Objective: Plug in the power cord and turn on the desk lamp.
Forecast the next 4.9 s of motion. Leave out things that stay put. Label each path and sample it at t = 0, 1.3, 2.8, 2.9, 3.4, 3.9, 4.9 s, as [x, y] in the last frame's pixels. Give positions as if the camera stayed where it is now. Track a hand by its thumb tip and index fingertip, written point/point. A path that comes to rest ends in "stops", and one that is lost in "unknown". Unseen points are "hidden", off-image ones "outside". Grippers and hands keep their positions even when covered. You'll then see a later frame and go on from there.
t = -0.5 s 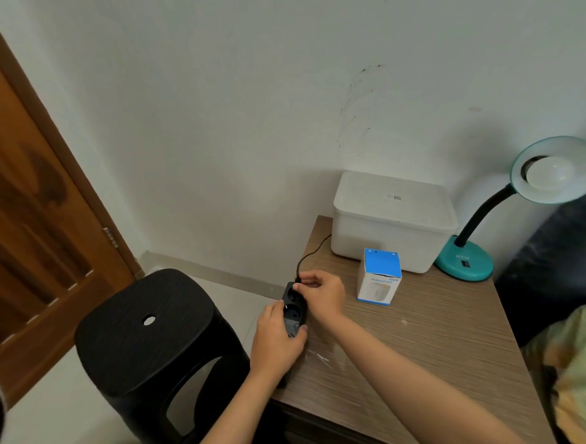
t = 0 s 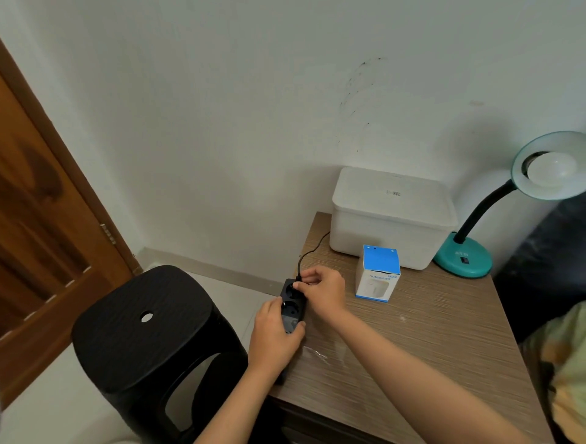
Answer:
left hand: [305, 319]/[290, 299] [380, 343]/[368, 317] [462, 310]/[445, 283] stops
right hand: [293, 286]/[299, 278] [407, 329]/[404, 329] [461, 268]/[467, 255] stops

